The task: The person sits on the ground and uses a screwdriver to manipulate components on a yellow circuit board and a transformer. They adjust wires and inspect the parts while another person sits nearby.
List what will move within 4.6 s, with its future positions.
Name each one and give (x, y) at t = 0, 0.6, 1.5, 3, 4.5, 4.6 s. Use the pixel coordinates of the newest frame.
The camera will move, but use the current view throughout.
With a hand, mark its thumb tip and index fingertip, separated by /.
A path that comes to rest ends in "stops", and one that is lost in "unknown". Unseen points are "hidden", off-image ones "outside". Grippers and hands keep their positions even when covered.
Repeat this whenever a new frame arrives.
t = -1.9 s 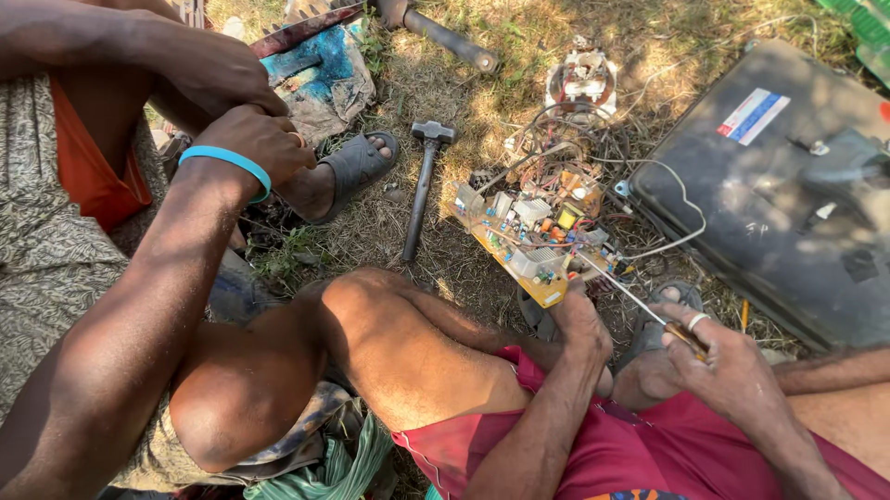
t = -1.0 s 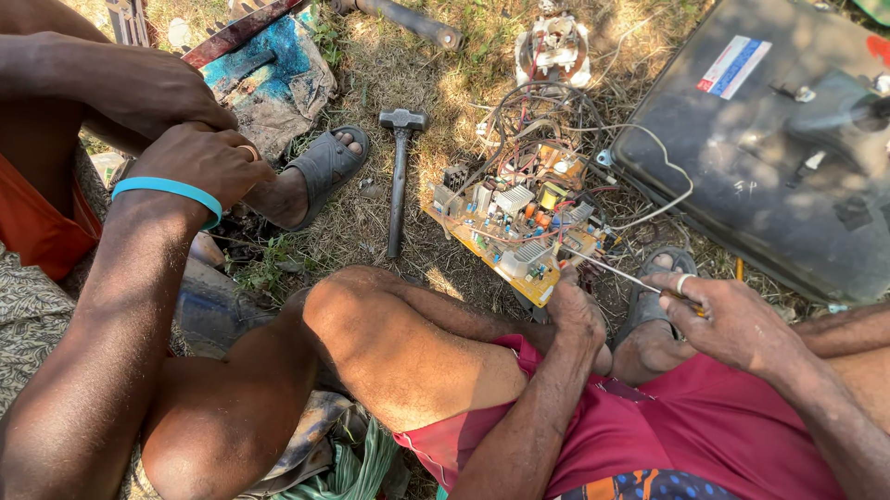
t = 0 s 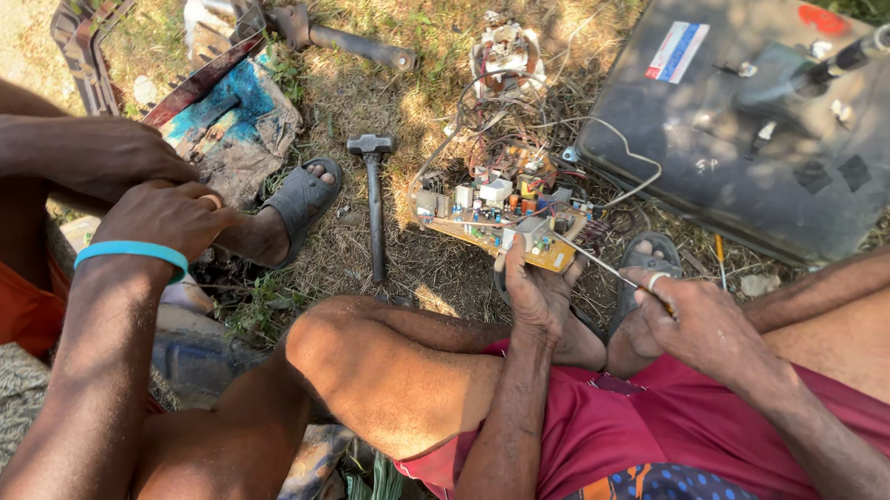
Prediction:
long screwdriver with amber handle: (619, 275) (598, 282) (599, 249) (636, 195) (614, 231) (611, 230)
left hand: (422, 218)/(437, 195) (516, 244)/(541, 227) (542, 221)/(552, 215) (206, 229)/(235, 210) (490, 206)/(466, 191) (530, 231)/(503, 219)
right hand: (635, 300)/(623, 270) (630, 332)/(610, 288) (600, 333)/(607, 264) (622, 219)/(630, 213) (642, 250)/(625, 240) (638, 250)/(624, 240)

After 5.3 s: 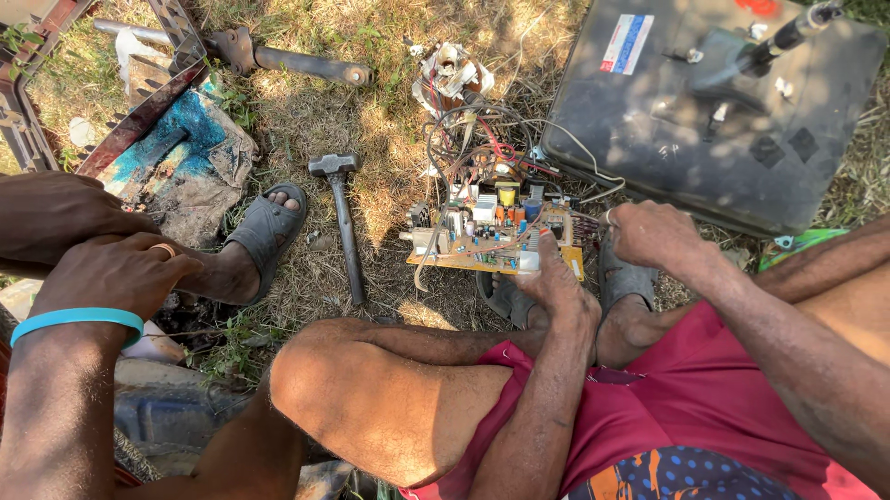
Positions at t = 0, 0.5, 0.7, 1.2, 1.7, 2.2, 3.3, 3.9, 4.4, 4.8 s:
yellow circuit board with wires: (495, 236) (500, 239) (500, 245) (489, 241) (489, 242) (494, 243) (464, 228) (455, 241) stops
long screwdriver with amber handle: (602, 222) (598, 225) (601, 236) (615, 246) (620, 236) (628, 235) (583, 235) (559, 263) (562, 267) (567, 271)
left hand: (548, 236)/(511, 237) (555, 242)/(532, 240) (546, 247)/(535, 246) (530, 247)/(509, 252) (528, 249)/(503, 252) (537, 254)/(509, 260) (202, 257)/(227, 229) (177, 266)/(204, 252) (161, 266)/(194, 248) (158, 267)/(192, 248)
right hand: (625, 236)/(606, 225) (618, 250)/(615, 234) (621, 268)/(612, 257) (631, 262)/(618, 241) (639, 249)/(620, 236) (645, 249)/(626, 235) (596, 243)/(588, 230) (562, 273)/(546, 263) (571, 277)/(552, 267) (580, 298)/(572, 267)

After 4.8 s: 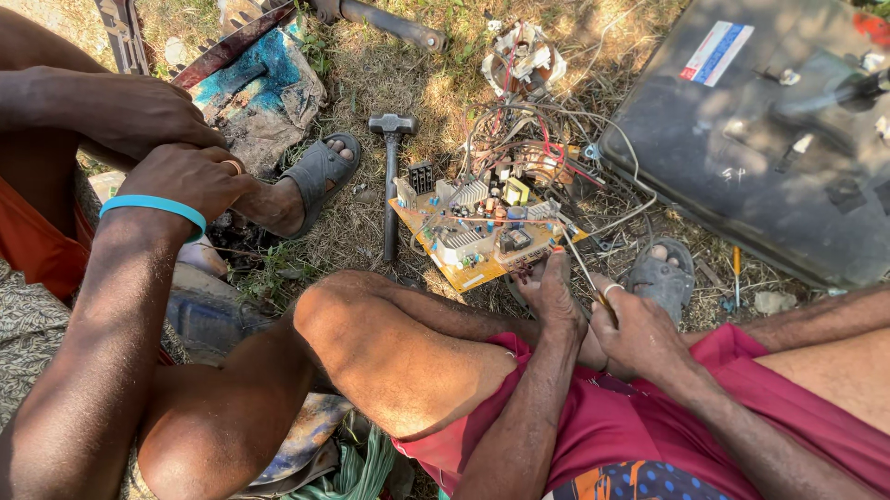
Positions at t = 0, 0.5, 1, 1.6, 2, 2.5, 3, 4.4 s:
yellow circuit board with wires: (481, 228) (487, 237) (489, 236) (493, 239) (492, 239) (493, 236) (496, 230) (505, 232)
long screwdriver with amber handle: (591, 281) (600, 286) (601, 279) (602, 264) (596, 254) (593, 273) (601, 270) (604, 267)
right hand: (597, 310)/(597, 278) (613, 322)/(609, 286) (621, 329)/(607, 286) (619, 304)/(620, 288) (617, 294)/(625, 282) (601, 320)/(602, 288) (618, 320)/(610, 282) (609, 299)/(615, 276)

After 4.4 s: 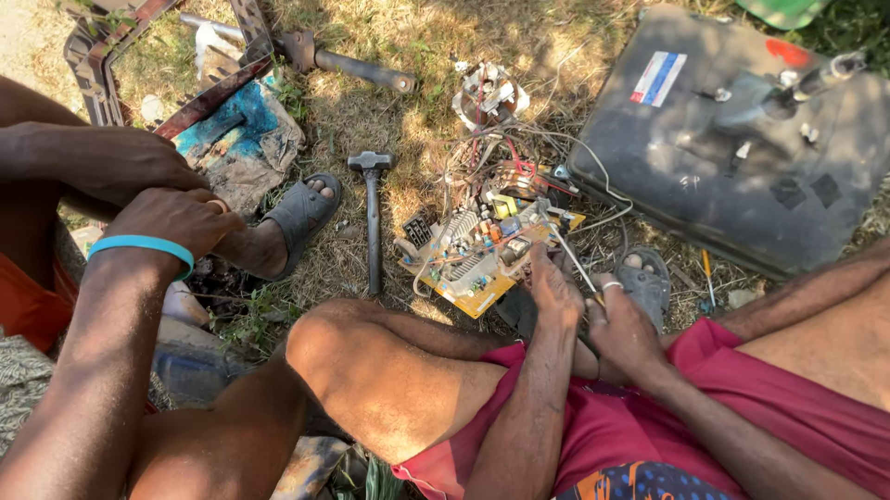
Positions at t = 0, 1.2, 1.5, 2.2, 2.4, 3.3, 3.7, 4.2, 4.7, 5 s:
yellow circuit board with wires: (487, 250) (489, 264) (490, 264) (500, 264) (495, 263) (511, 262) (528, 263) (560, 266) (591, 281) (590, 291)
long screwdriver with amber handle: (584, 275) (618, 269) (610, 261) (604, 263) (587, 259) (547, 246) (571, 248) (589, 259) (582, 286) (593, 306)
left hand: (203, 231)/(236, 220) (202, 230)/(234, 217) (201, 229)/(237, 217) (204, 230)/(235, 217) (204, 228)/(240, 216) (206, 227)/(233, 214) (207, 226)/(235, 218) (206, 230)/(235, 217) (272, 230)/(283, 218) (526, 267)/(538, 263)
right hand: (593, 305)/(595, 283) (630, 289)/(637, 274) (627, 283)/(630, 267) (618, 280)/(607, 257) (603, 276)/(591, 252) (571, 270)/(557, 243) (585, 262)/(574, 242) (617, 286)/(600, 262) (613, 316)/(607, 309) (610, 321)/(598, 300)

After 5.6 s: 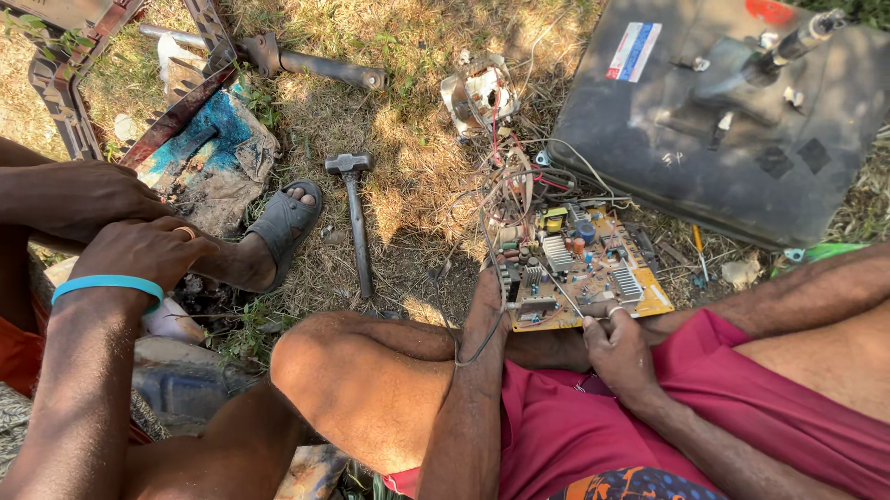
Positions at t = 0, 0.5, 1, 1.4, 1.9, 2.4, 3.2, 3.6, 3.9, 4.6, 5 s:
yellow circuit board with wires: (577, 271) (574, 266) (572, 270) (568, 267) (568, 263) (567, 260) (564, 254) (564, 257) (569, 258) (572, 258) (551, 250)
long screwdriver with amber handle: (573, 307) (576, 299) (571, 299) (569, 296) (566, 284) (558, 294) (552, 283) (551, 289) (561, 271) (575, 275) (571, 228)
left hand: (490, 250)/(501, 247) (187, 250)/(186, 238) (184, 254)/(194, 240) (176, 259)/(197, 244) (172, 255)/(199, 240) (172, 252)/(208, 236) (173, 258)/(197, 246) (169, 265)/(196, 245) (169, 258)/(193, 243) stops
right hand: (587, 321)/(585, 314) (597, 317)/(594, 308) (588, 308)/(583, 305) (581, 307)/(575, 303) (576, 289)/(574, 284) (572, 312)/(580, 302) (555, 292)/(564, 287) (558, 316)/(567, 301) (579, 291)/(580, 271) (591, 294)/(599, 282) (580, 257)/(580, 243)

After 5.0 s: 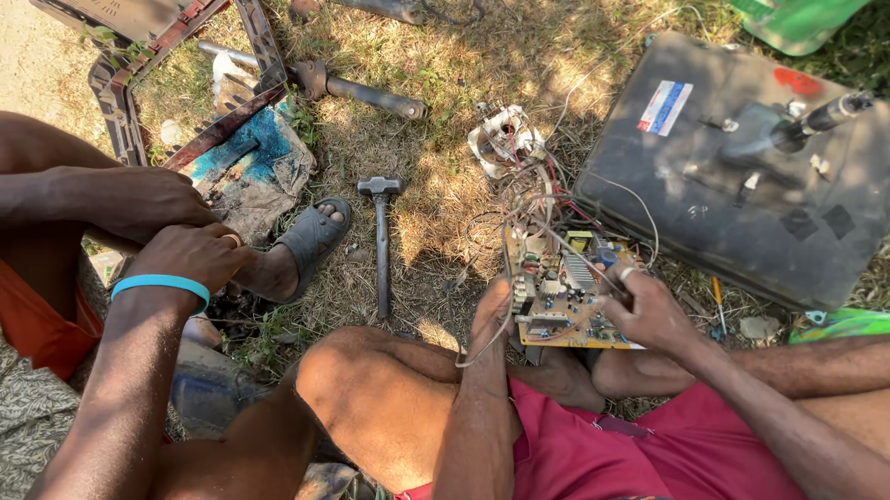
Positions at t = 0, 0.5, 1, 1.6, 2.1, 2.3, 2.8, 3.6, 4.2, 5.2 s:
yellow circuit board with wires: (577, 292) (523, 261) (469, 217) (465, 217) (467, 217) (452, 214) (441, 197) (441, 201) (449, 204) (452, 190)
long screwdriver with amber handle: (598, 272) (520, 201) hidden hidden hidden hidden (566, 263) stops
left hand: (219, 265)/(242, 255) (221, 268)/(240, 250) (231, 256)/(239, 252) (228, 252)/(247, 245) (228, 253)/(252, 244) (225, 259)/(241, 250) (224, 265)/(234, 256) (220, 264)/(233, 254) (225, 262)/(240, 253) (233, 254)/(244, 250)
right hand: (606, 301)/(607, 288) (554, 206)/(535, 191) (529, 244)/(521, 231) (497, 230)/(501, 204) (485, 207)/(500, 209) (471, 198)/(486, 200) (576, 122)/(568, 146) (508, 151)/(493, 137) (554, 228)/(528, 222) (509, 78)/(515, 99)

